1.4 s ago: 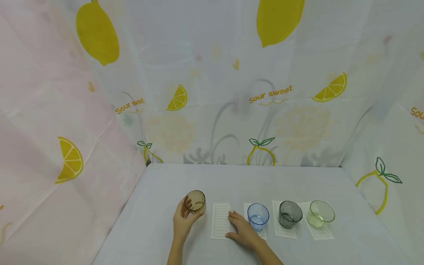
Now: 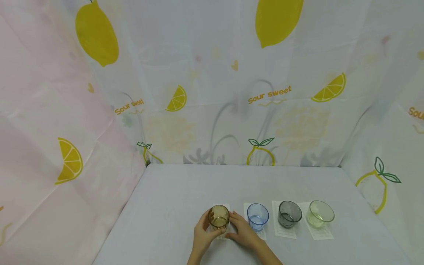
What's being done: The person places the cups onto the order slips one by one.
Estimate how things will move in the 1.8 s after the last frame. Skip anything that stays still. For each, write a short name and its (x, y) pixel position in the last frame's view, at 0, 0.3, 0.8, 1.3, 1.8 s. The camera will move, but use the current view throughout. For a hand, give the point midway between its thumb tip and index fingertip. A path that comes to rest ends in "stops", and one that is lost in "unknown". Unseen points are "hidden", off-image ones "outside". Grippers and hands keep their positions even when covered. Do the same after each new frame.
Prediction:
left hand: (214, 218) (215, 221) (217, 220) (216, 228) (215, 227)

